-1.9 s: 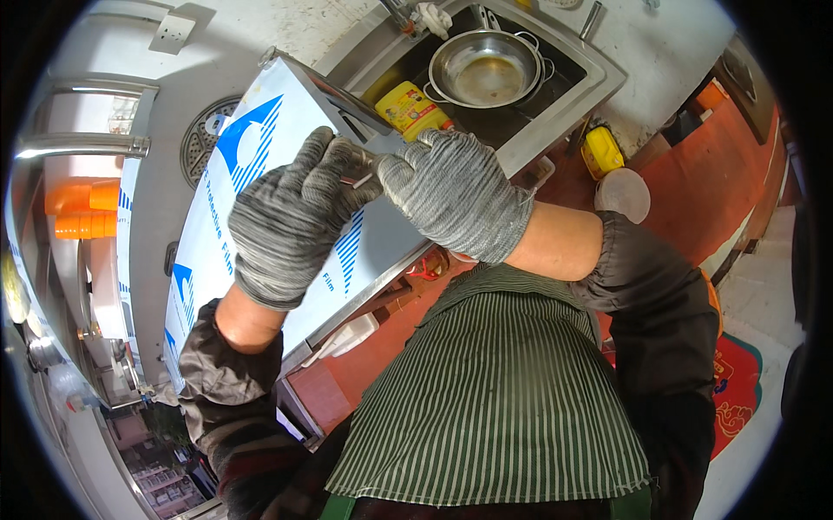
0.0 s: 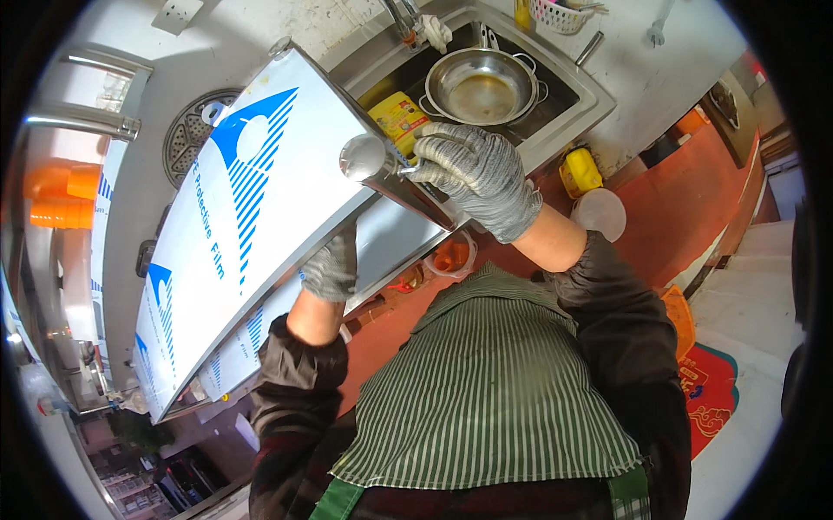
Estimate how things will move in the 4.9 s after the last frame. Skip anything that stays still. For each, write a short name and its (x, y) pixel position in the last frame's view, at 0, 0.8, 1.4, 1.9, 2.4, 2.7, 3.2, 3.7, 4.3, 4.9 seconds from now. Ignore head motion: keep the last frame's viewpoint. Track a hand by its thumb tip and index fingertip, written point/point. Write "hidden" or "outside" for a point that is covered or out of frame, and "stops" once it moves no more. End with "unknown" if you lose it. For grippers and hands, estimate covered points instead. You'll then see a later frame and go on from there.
small metal hex key: (409, 169) (420, 176) (431, 191) (429, 189) (438, 190) (436, 185) (431, 174) (426, 163) (430, 162) (434, 149)
left hand: (359, 203)/(348, 179) (359, 220)/(345, 196) (361, 202)/(352, 180) (326, 242)/(326, 221) (336, 211)/(339, 190) (354, 163)/(359, 147) (347, 213)/(352, 198) (340, 214)/(345, 201) (341, 217)/(345, 206) (351, 197)/(356, 189)
right hand: (416, 180)/(423, 150) (420, 177)/(425, 173) (426, 160)/(424, 184) (399, 209)/(430, 158) (437, 206)/(442, 157) (448, 211)/(448, 164) (424, 174)/(413, 146) (414, 133)/(426, 123) (414, 129)/(435, 162) (424, 120)/(429, 111)

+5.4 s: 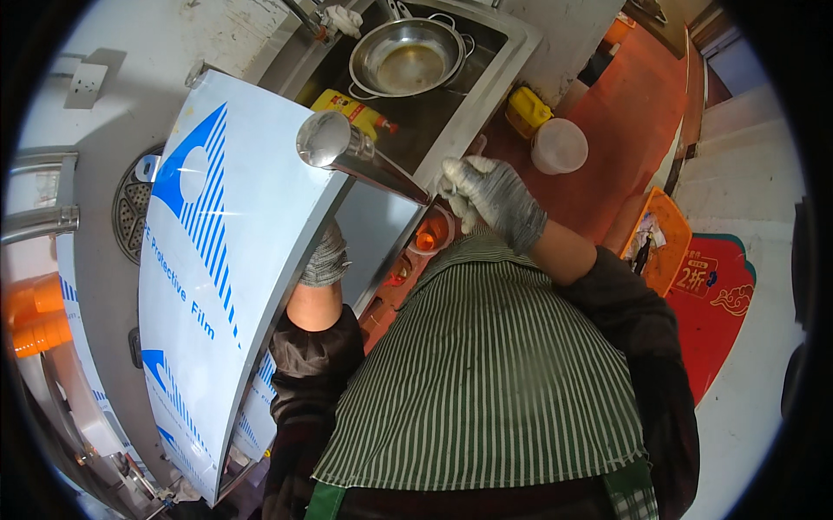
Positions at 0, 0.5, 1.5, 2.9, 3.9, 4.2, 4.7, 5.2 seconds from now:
left hand: (318, 199)/(321, 191) (376, 209)/(370, 197) (411, 194)/(394, 182) (426, 196)/(440, 195) (445, 211)/(429, 204) (442, 206)/(425, 202) (436, 221)/(417, 216) (434, 241)/(438, 236)
right hand: (445, 160)/(445, 190) (453, 217)/(451, 221) (434, 191)/(437, 193) (422, 193)/(430, 196) (444, 221)/(439, 215) (433, 222)/(428, 217) (434, 207)/(431, 213) (438, 213)/(435, 195)

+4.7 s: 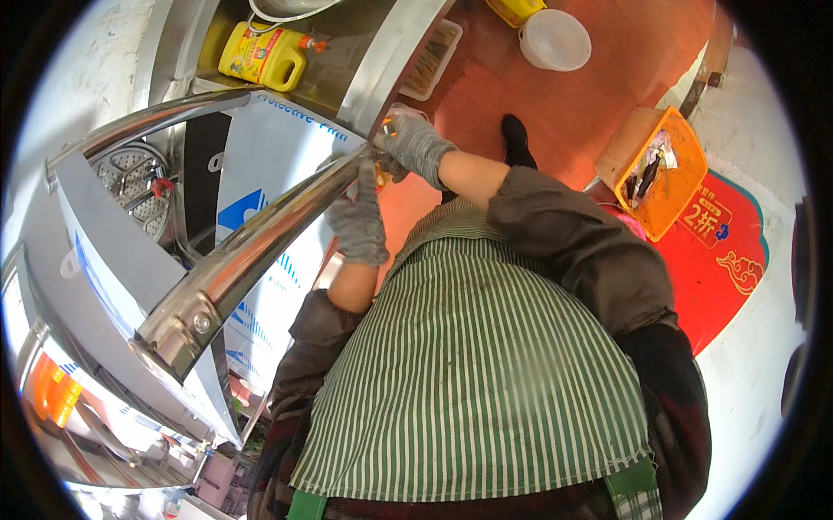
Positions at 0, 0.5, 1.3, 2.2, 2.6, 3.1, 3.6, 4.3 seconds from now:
small metal hex key: (388, 127) hidden hidden (396, 138) (415, 191) (402, 175) (387, 151) (385, 150)
left hand: (369, 169)/(348, 162) (377, 185)/(384, 173) (347, 181)/(361, 160) (341, 175)/(359, 155) (383, 172)/(399, 164) (388, 174)/(394, 171) (367, 167)/(378, 154) (344, 164)/(371, 148)
right hand: (377, 139)/(376, 144) (379, 148)/(376, 124) (386, 162)/(366, 143) (394, 157)/(387, 132) (399, 165)/(393, 144) (410, 178)/(395, 161) (394, 160)/(395, 152) (393, 162)/(391, 155)

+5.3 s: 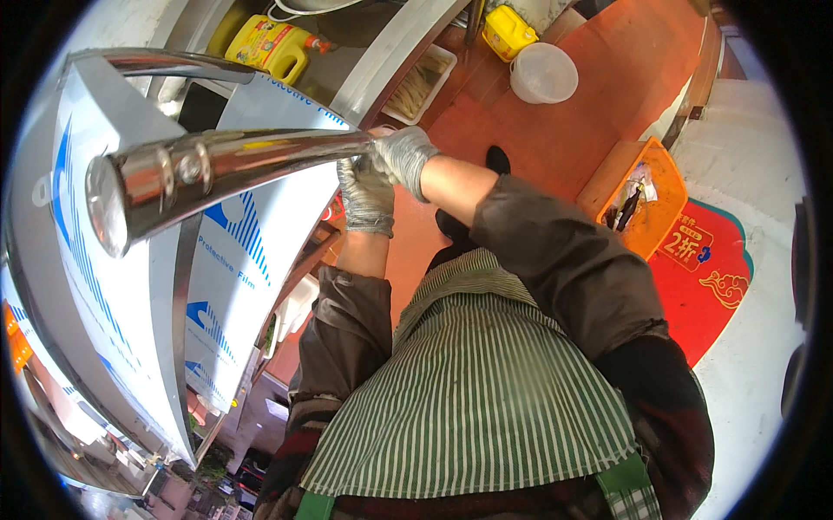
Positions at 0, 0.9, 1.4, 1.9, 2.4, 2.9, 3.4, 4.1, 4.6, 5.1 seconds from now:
small metal hex key: hidden (437, 157) (482, 195) (417, 273) (345, 357) (342, 429) (302, 460) (262, 451) (235, 432) (241, 435)
left hand: (342, 151)/(364, 140) (352, 153)/(359, 145) (355, 139)/(366, 131) (340, 175)/(355, 155) (332, 361)/(328, 347) (339, 431)/(341, 423) (311, 459)/(310, 453) (256, 451)/(263, 450) (197, 461)/(190, 438) (204, 461)/(199, 451)
right hand: (371, 147)/(371, 159) (441, 152)/(442, 165) (486, 194)/(485, 200) (411, 148)/(415, 159) (328, 353)/(336, 357) (334, 433)/(347, 430) (298, 469)/(298, 467) (265, 453)/(262, 450) (236, 433)/(233, 430) (243, 438)/(242, 436)

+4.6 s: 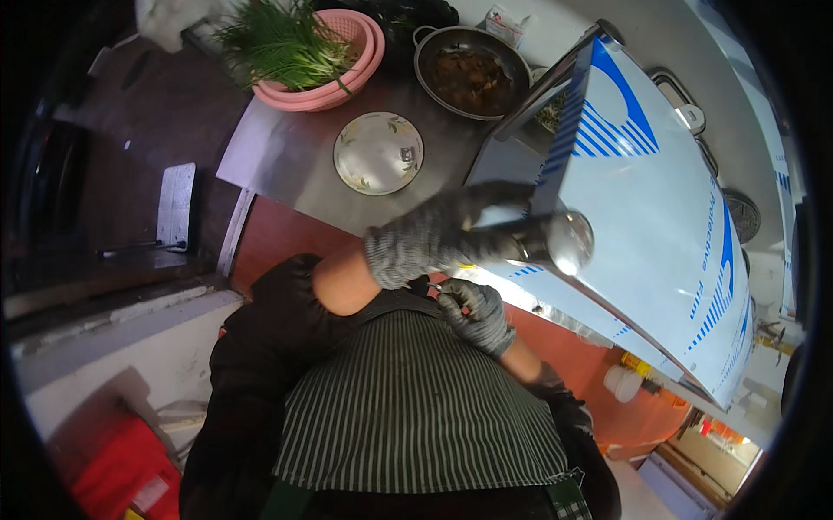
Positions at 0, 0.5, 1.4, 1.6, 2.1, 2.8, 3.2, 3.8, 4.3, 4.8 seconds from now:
small metal hex key: (436, 289) (444, 314) (521, 313) (515, 305) (523, 300) (532, 289) (525, 282) (481, 262) (463, 245) (483, 231)
left hand: (522, 254)/(529, 191) (502, 286)/(548, 270) (517, 282)/(550, 283) (525, 287)/(573, 291) (529, 276)/(572, 285) (523, 284)/(576, 278) (533, 251)/(530, 261) (478, 252)/(493, 247) (468, 232)/(486, 235) (497, 264)/(506, 258)
right hand: (442, 299)/(444, 287) (435, 321)/(443, 316) (497, 311)/(506, 321) (492, 305)/(503, 314) (499, 304)/(508, 313) (503, 282)/(514, 288) (501, 282)/(513, 279) (465, 267)/(479, 278) (457, 290)/(476, 286) (506, 250)/(543, 240)

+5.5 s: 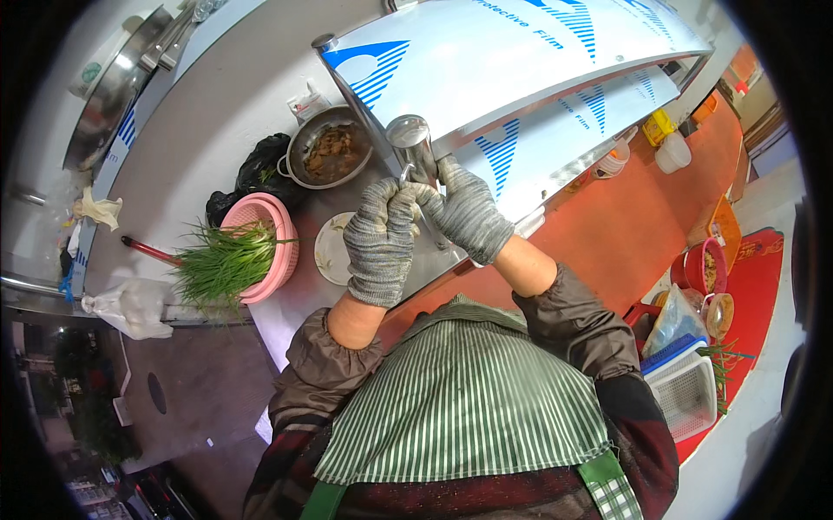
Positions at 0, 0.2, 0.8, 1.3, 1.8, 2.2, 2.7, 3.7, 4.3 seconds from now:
small metal hex key: (405, 174) (401, 175) (396, 168) (419, 202) (425, 175) (432, 171) (432, 173) (413, 154) (390, 154)
left hand: (404, 194)/(405, 192) (403, 192)/(406, 188) (395, 176)/(388, 171) (413, 215)/(405, 200) (412, 195)/(421, 201) (412, 185)/(424, 204) (414, 178)/(428, 212) (401, 169)/(423, 187) (390, 157)/(409, 167)
right hand: (407, 191)/(433, 179) (407, 190)/(434, 181) (406, 191)/(436, 181) (424, 205)/(436, 201) (418, 185)/(432, 186) (421, 181)/(432, 187) (420, 183)/(433, 187) (400, 152)/(417, 103) (384, 133)/(414, 111)

